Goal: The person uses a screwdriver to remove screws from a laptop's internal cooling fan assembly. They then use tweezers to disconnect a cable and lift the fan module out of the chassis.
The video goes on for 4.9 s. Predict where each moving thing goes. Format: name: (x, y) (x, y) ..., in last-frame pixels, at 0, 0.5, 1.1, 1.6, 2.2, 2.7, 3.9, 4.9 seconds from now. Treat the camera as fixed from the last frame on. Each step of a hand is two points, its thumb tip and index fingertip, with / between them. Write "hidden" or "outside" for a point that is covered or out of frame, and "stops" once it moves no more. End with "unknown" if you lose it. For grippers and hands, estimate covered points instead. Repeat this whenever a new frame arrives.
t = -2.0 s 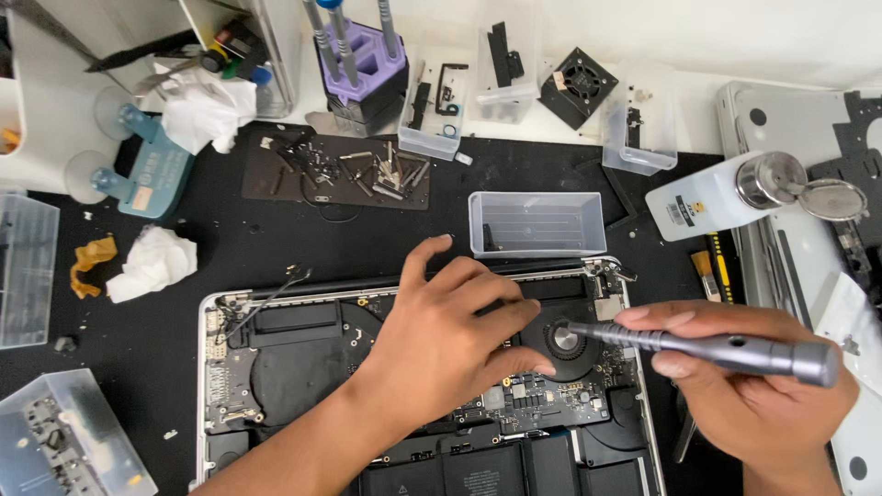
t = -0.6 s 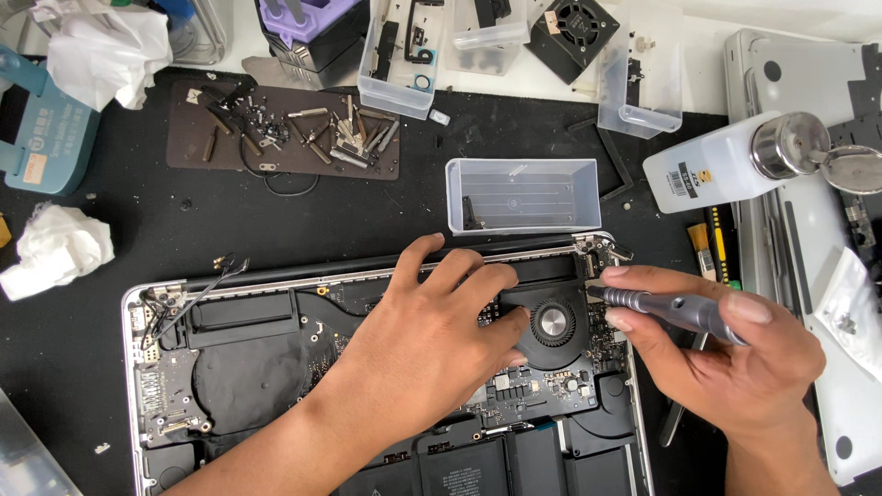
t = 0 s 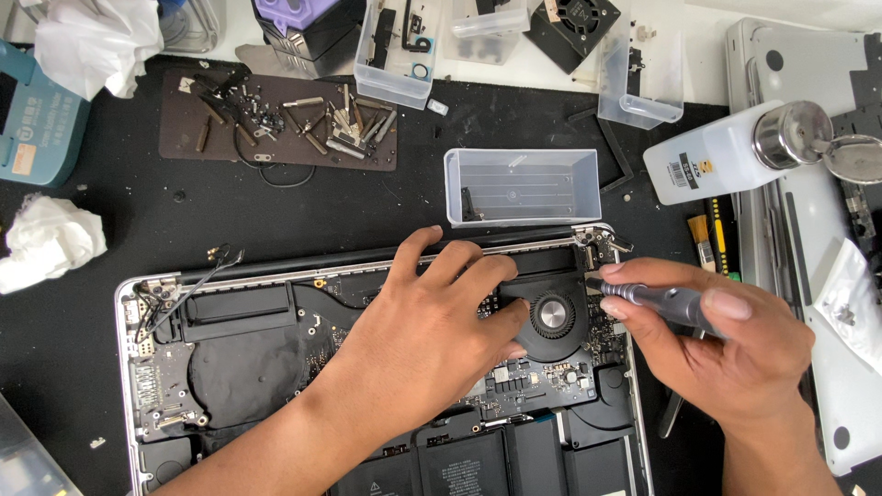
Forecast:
gray metal precision screwdriver: (659, 300) (667, 283) (651, 287) (648, 293) (647, 291) (666, 283) (666, 274) (684, 276)
right hand: (616, 299)/(713, 295) (629, 294)/(716, 264) (612, 294)/(694, 267) (601, 307)/(691, 290) (619, 301)/(681, 270) (595, 298)/(726, 258) (612, 280)/(726, 237) (614, 278)/(748, 245)

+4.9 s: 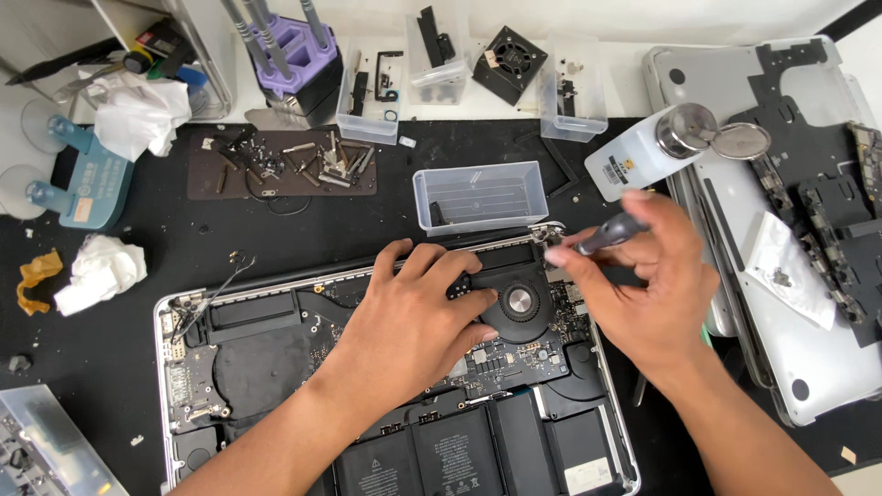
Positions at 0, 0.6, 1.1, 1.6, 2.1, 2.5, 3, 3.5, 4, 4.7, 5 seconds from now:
gray metal precision screwdriver: (601, 238) (592, 245) (605, 232) (591, 238) (584, 249) (602, 241) (590, 247) (802, 233) outside (881, 259) outside
left hand: (488, 331)/(487, 302) (487, 332)/(486, 303) (487, 332)/(485, 305) (486, 333)/(486, 304) (488, 338)/(487, 306) (492, 311)/(477, 284) (489, 291)/(468, 235) (465, 319)/(467, 274) (720, 428)/(701, 408) (690, 409)/(716, 321) (676, 400)/(708, 320)
right hand: (555, 252)/(633, 203) (570, 263)/(603, 207) (561, 248)/(632, 191) (558, 274)/(612, 192) (560, 258)/(599, 222) (563, 257)/(624, 199) (565, 272)/(603, 208) (823, 231)/(780, 222) (871, 239)/outside (850, 250)/outside (857, 257)/outside

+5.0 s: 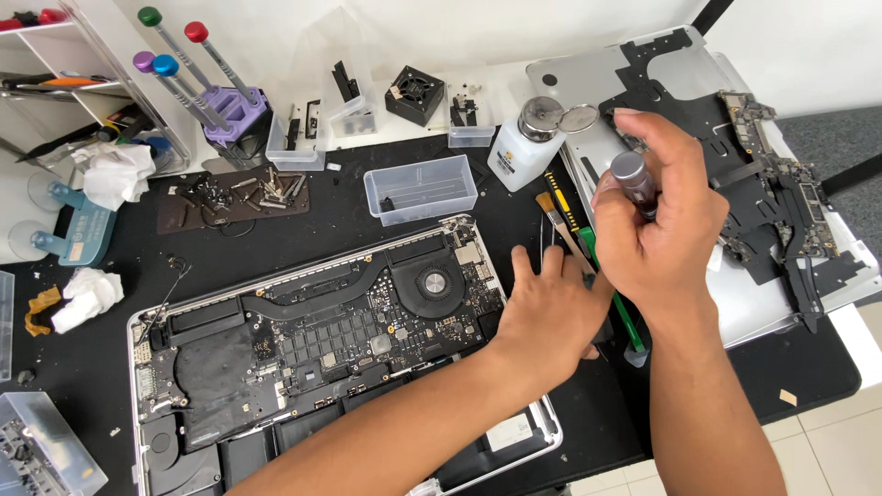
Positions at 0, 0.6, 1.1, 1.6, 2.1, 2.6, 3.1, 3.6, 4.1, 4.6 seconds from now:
gray metal precision screwdriver: (635, 180) (696, 172) (728, 194) (473, 257) (393, 275) (382, 274) (249, 325) (242, 331) stops
black laptop blower fan: hidden (627, 314) (442, 309) (87, 354) (51, 369) (77, 381) (97, 387) (106, 388) (113, 387) (125, 379)
left hand: (588, 353)/(598, 274) (629, 308)/(628, 289) (451, 271)/(446, 258) (112, 319)/(108, 313) (100, 337)/(91, 334) (141, 344)/(127, 342) (158, 348)/(139, 351) (168, 349)/(138, 355) (173, 349)/(142, 355) (179, 347)/(144, 353)
right hand: (621, 181)/(622, 123) (667, 170)/(680, 116) (686, 178)/(701, 135) (444, 283)/(443, 267) (384, 302)/(391, 302) (369, 299)/(392, 297) (235, 351)/(248, 340) (228, 356)/(241, 344) (228, 362)/(242, 348) (233, 352)/(250, 343)

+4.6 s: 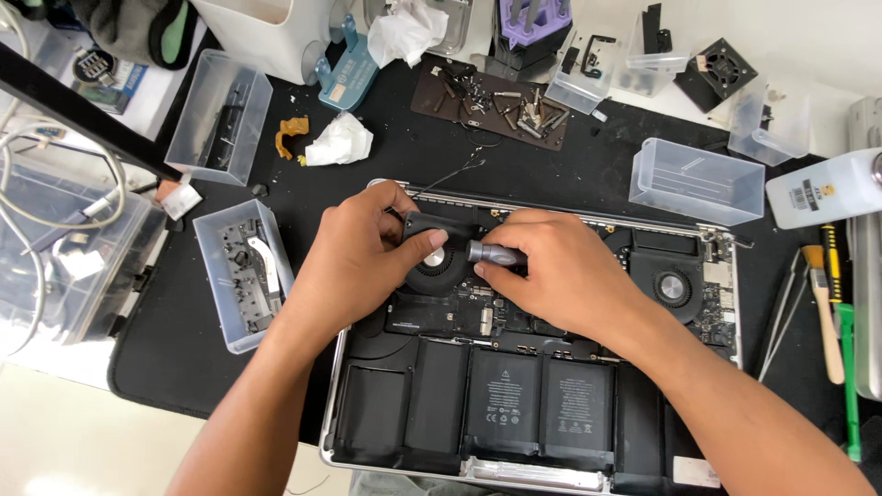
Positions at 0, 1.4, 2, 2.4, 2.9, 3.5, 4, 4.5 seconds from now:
black laptop blower fan: (437, 256) (430, 256) (429, 255) (424, 256) (419, 256) stops
left hand: (439, 239)/(408, 229) (435, 238)/(405, 225) (435, 237)/(403, 224) (432, 236)/(396, 228) (428, 239)/(393, 229) stops
right hand: (478, 267)/(490, 264) (472, 267)/(484, 269) (468, 265)/(481, 270) (469, 264)/(475, 268) (463, 265)/(488, 273) (470, 268)/(483, 270) (471, 266)/(501, 283) (474, 268)/(511, 286)

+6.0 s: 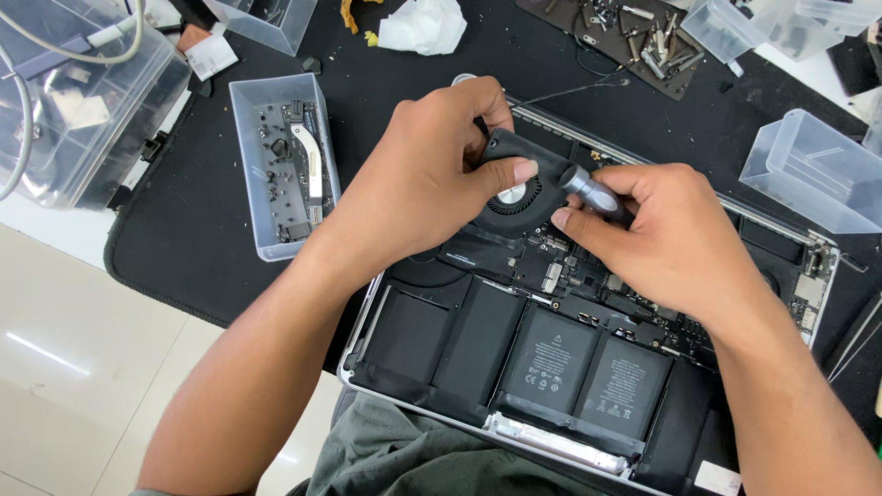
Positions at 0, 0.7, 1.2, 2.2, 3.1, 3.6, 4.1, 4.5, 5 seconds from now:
gray metal precision screwdriver: (595, 194) (595, 209) (590, 202) (586, 206) (593, 204) (587, 198) outside outside (648, 151)
black laptop blower fan: (517, 187) (517, 185) (516, 184) (515, 184) (512, 187) (519, 189) (522, 186) (519, 187) (534, 195)
left hand: (525, 170)/(495, 144) (527, 169)/(498, 143) (528, 165)/(501, 137) (522, 164)/(496, 141) (518, 168)/(495, 142) (530, 167)/(498, 158) (527, 160)/(514, 127) (528, 160)/(505, 133) (528, 171)/(543, 147)
right hand: (561, 214)/(621, 245) (562, 216)/(571, 210) (559, 213)/(574, 215) (552, 219)/(568, 211) (557, 218)/(602, 236) (548, 228)/(581, 226) (867, 120)/(847, 72) outside (611, 189)/(646, 185)

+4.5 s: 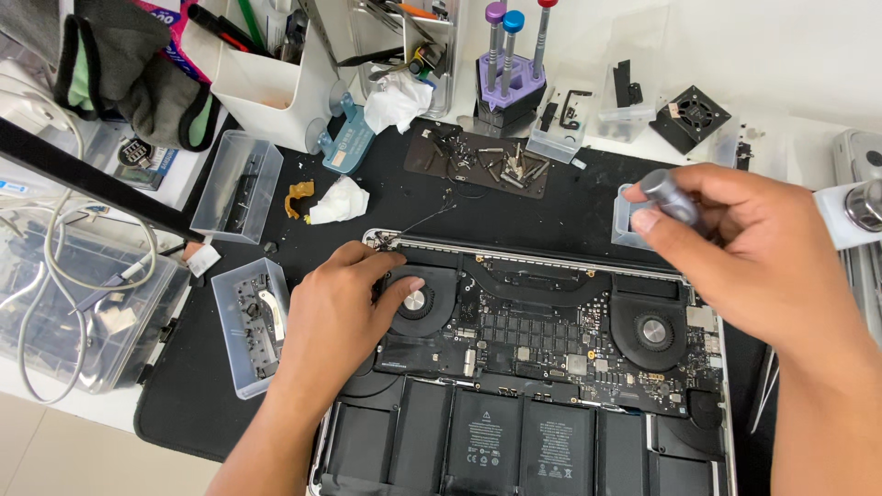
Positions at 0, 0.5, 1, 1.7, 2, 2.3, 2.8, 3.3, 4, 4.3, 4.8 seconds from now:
gray metal precision screwdriver: (671, 198) (495, 253) (455, 256) (452, 255) (462, 235) (459, 233) (417, 292) (414, 259) (412, 311) (403, 329) (396, 333)
black laptop blower fan: (416, 299) (417, 306) (415, 313) (409, 316) (402, 310) (402, 303) (388, 307) (390, 303) (382, 322) (383, 304) (381, 303)
left hand: (413, 280)/(399, 263) (400, 294)/(410, 273) (383, 309)/(405, 279) (375, 310)/(374, 295) (367, 298)/(377, 280) (365, 293)/(379, 260) (349, 284)/(366, 263) (334, 286)/(364, 259) (337, 305)/(351, 308) (345, 305)/(351, 305) (332, 298)/(352, 299)
right hand: (643, 220)/(641, 193) (481, 285)/(501, 278) (451, 286)/(474, 278) (451, 279)/(453, 277) (450, 258)/(454, 255) (446, 254)/(446, 251) (411, 308)/(405, 292) (396, 299)/(391, 259) (397, 354)/(389, 310) (391, 355)/(385, 329) (394, 351)/(382, 326)

